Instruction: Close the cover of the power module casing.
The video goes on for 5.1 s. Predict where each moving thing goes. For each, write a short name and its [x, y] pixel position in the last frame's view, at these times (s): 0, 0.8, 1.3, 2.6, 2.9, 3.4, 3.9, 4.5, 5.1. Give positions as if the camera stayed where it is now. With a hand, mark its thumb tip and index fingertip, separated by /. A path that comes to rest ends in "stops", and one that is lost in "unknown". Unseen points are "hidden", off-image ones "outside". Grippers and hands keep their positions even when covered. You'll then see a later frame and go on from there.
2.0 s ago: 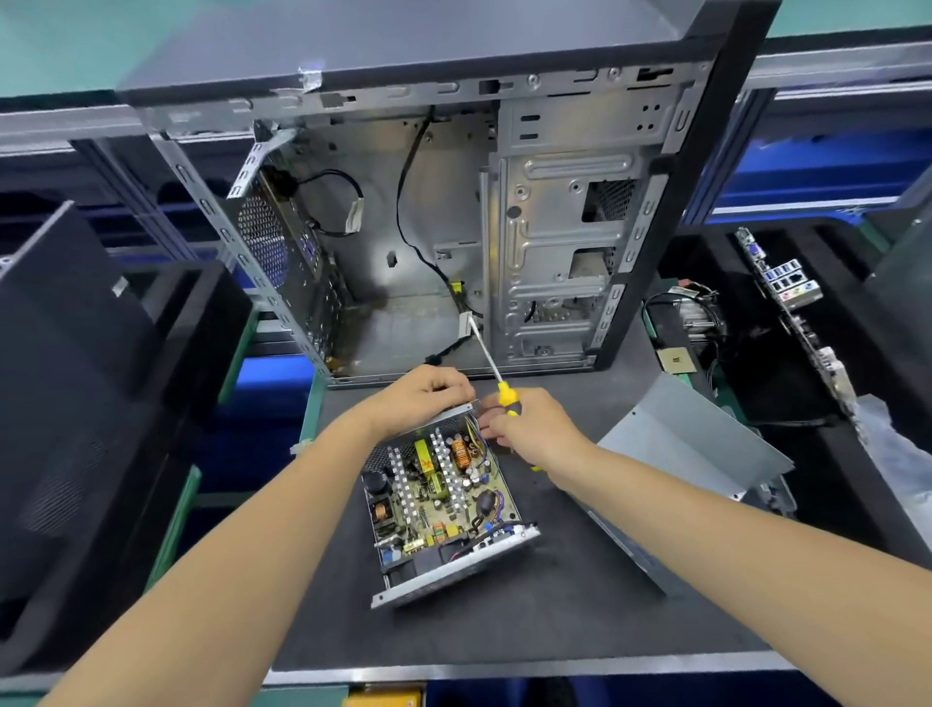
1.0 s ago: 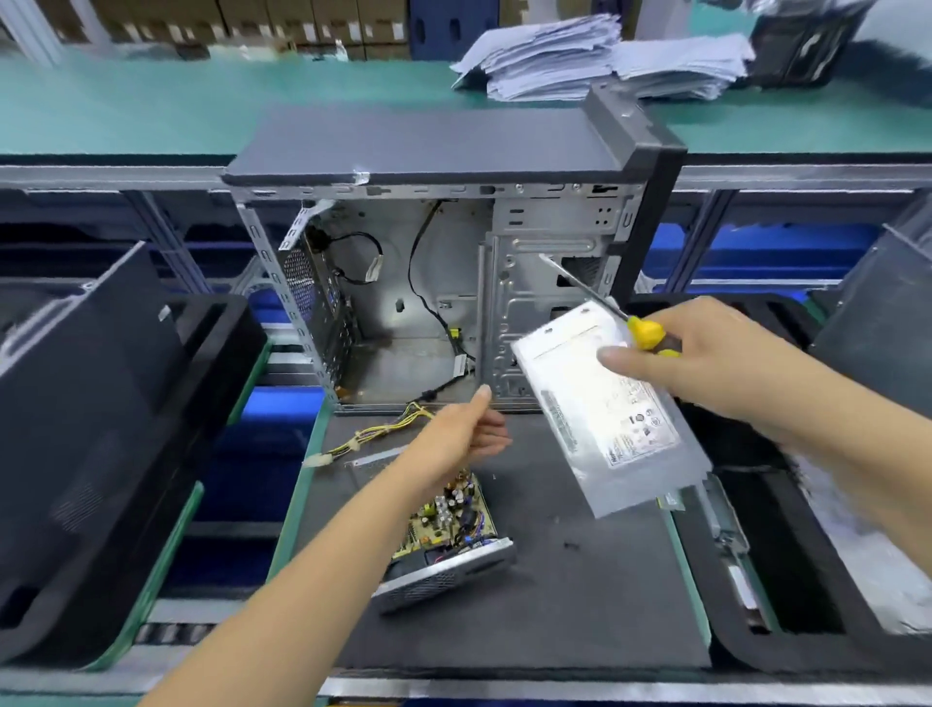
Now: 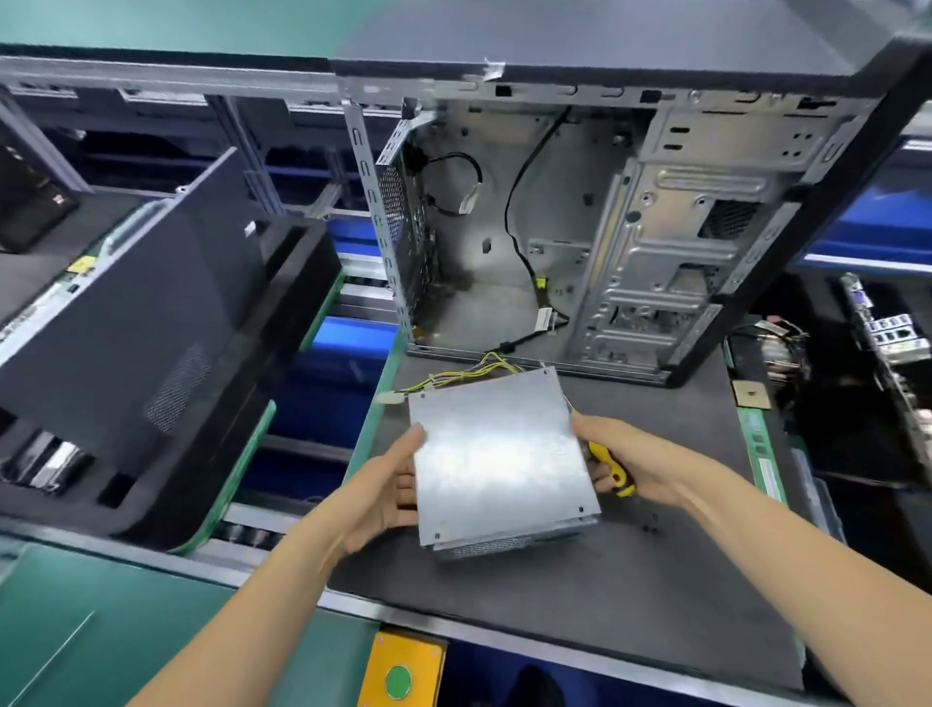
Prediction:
yellow-handled screwdriver: [599, 450] [603, 458] [595, 435] [597, 461] [597, 456] [594, 448] [620, 498] [619, 516] [633, 507]
left hand: [425, 431]/[450, 456] [434, 435]/[443, 487] [433, 439]/[414, 518] [424, 425]/[443, 428] [429, 428]/[449, 418] [437, 426]/[451, 438] [451, 465]/[438, 539] [452, 497]/[439, 542] [472, 485]/[446, 457]
right hand: [553, 416]/[560, 445] [552, 438]/[558, 461] [550, 436]/[564, 453] [564, 440]/[556, 428] [560, 438]/[546, 441] [554, 431]/[550, 452] [563, 475]/[581, 513] [573, 499]/[587, 514] [574, 478]/[596, 500]

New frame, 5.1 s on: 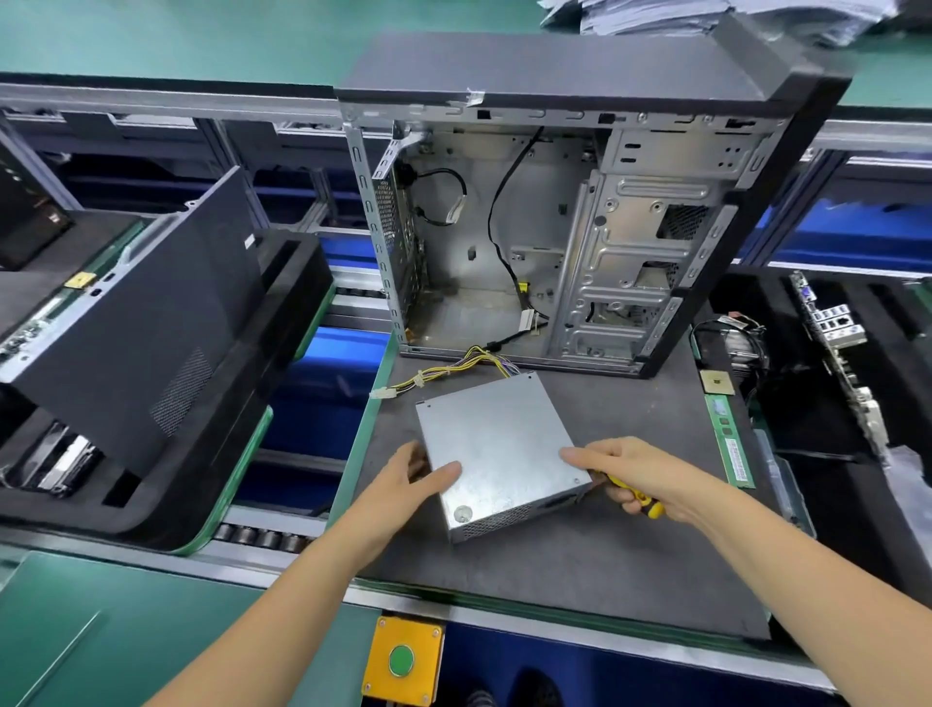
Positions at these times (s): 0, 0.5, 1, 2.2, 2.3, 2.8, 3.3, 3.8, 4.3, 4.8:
yellow-handled screwdriver: [612, 478] [603, 483] [600, 484] [571, 433] [568, 415] [565, 403] [584, 416] [673, 469] [667, 490] [606, 451]
left hand: [466, 464]/[440, 446] [554, 511]/[518, 368] [544, 502]/[528, 368] [454, 429]/[426, 396] [457, 422]/[442, 393] [454, 419]/[447, 398] [453, 405]/[461, 396] [463, 430]/[441, 391] [461, 424]/[442, 386] [437, 409]/[448, 392]
right hand: [558, 454]/[579, 475] [580, 500]/[564, 455] [589, 493]/[574, 461] [543, 416]/[527, 411] [538, 408]/[528, 388] [535, 401]/[530, 381] [556, 413]/[552, 392] [637, 479]/[639, 472] [638, 500]/[646, 506] [584, 433]/[566, 425]

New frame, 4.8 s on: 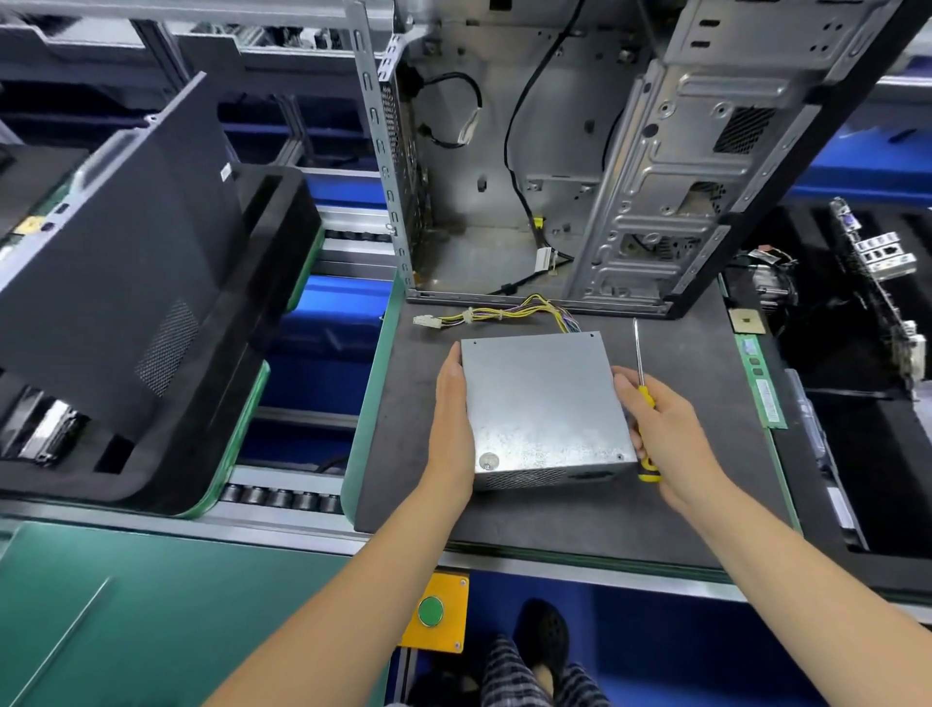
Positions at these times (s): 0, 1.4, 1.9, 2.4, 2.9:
yellow-handled screwdriver: [645, 396] [771, 353] [717, 401] [687, 374] [659, 419]
grey metal power supply cover: [543, 402] [597, 346] [578, 315] [560, 341] [551, 390]
left hand: [461, 357]/[470, 339] [502, 256]/[523, 280] [494, 281]/[498, 275] [498, 292]/[501, 311] [492, 315]/[484, 345]
right hand: [621, 378]/[600, 370] [712, 321]/[727, 372] [678, 355]/[681, 386] [648, 311]/[621, 365] [617, 379]/[600, 407]

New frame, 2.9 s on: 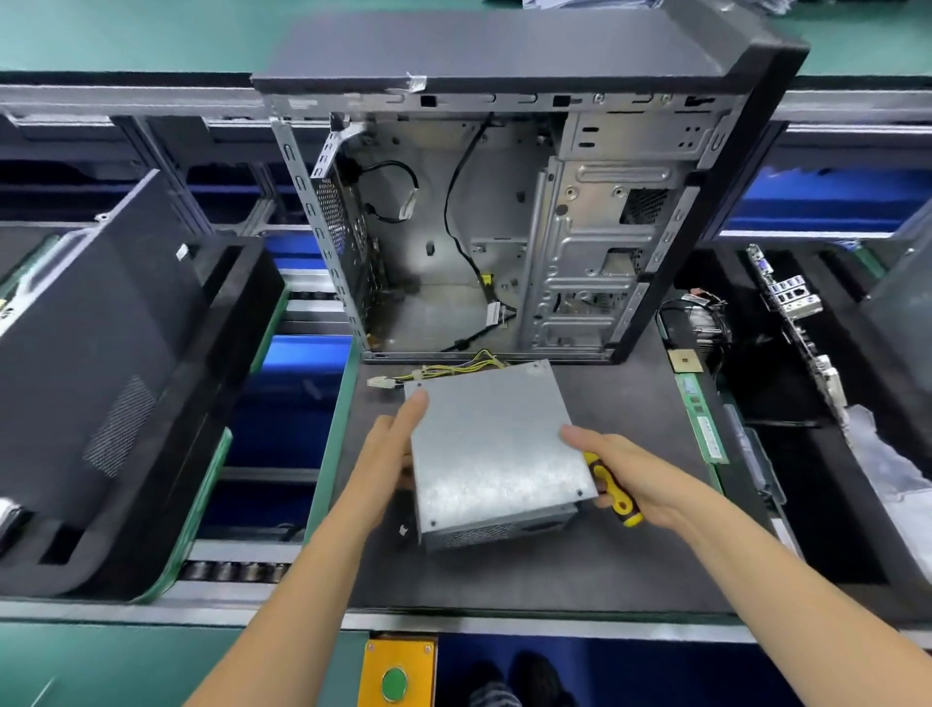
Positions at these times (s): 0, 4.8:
yellow-handled screwdriver: [599, 469] [557, 494]
right hand: [551, 436]/[549, 458] [555, 500]/[548, 493]

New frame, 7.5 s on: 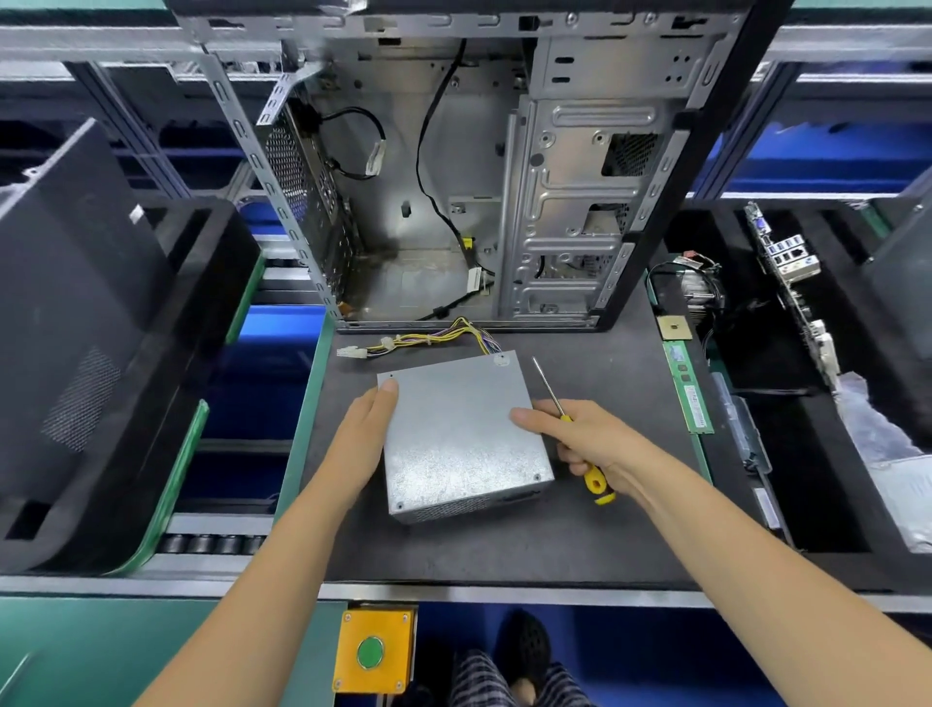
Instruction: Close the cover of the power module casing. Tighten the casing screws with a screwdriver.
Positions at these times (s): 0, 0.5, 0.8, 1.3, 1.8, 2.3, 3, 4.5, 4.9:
yellow-handled screwdriver: [569, 427] [576, 442] [658, 426] [629, 437] [465, 356] [423, 382] [429, 381] [439, 384] [437, 377]
grey metal power supply cover: [462, 431] [462, 431] [463, 432] [476, 444] stops
small black screw: hidden hidden [607, 451] [592, 450] [429, 381] hidden hidden hidden hidden
left hand: [390, 377]/[414, 397] [390, 379]/[411, 392] [387, 379]/[407, 386] [402, 394]/[416, 406] [368, 383]/[377, 364] [412, 402]/[411, 385] [411, 395]/[411, 383] [408, 395]/[413, 379] [407, 393]/[414, 374]
right hand: [511, 412]/[511, 409] [522, 412]/[520, 417] [614, 445]/[620, 442] [590, 455]/[601, 455] [430, 378]/[428, 375] [400, 382]/[409, 381] [404, 376]/[405, 374] [409, 382]/[390, 386] [405, 386]/[409, 406]

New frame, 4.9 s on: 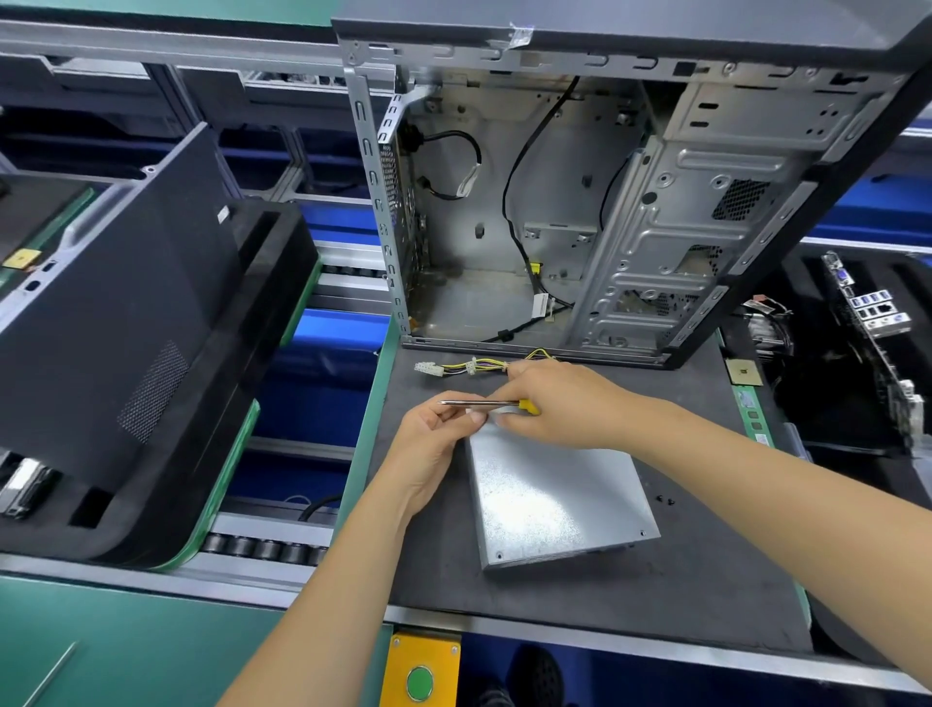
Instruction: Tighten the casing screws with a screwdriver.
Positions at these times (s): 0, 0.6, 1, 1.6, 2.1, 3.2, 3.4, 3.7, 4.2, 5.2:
yellow-handled screwdriver: [524, 407] [539, 360] [533, 358] [517, 356] [512, 357] [487, 375] [495, 371] [498, 370] [505, 371] [510, 359]
small black screw: hidden [476, 411] [478, 410] [479, 411] [475, 411] [477, 408] [478, 408] [483, 408] [497, 406] [494, 405]
left hand: [482, 418]/[489, 399] [484, 419]/[488, 407] [484, 419]/[488, 408] [486, 416]/[489, 407] [485, 420]/[487, 408] [488, 416]/[490, 405] [491, 415]/[492, 406] [493, 417]/[494, 407] [492, 420]/[497, 407] [501, 416]/[506, 405]
right hand: [490, 412]/[493, 433] [536, 383]/[527, 370] [523, 355]/[514, 350] [526, 335]/[538, 341] [518, 343]/[523, 350] [468, 318]/[471, 327] [477, 316]/[489, 316] [477, 317]/[490, 317] [484, 330]/[494, 326] [482, 332]/[486, 313]

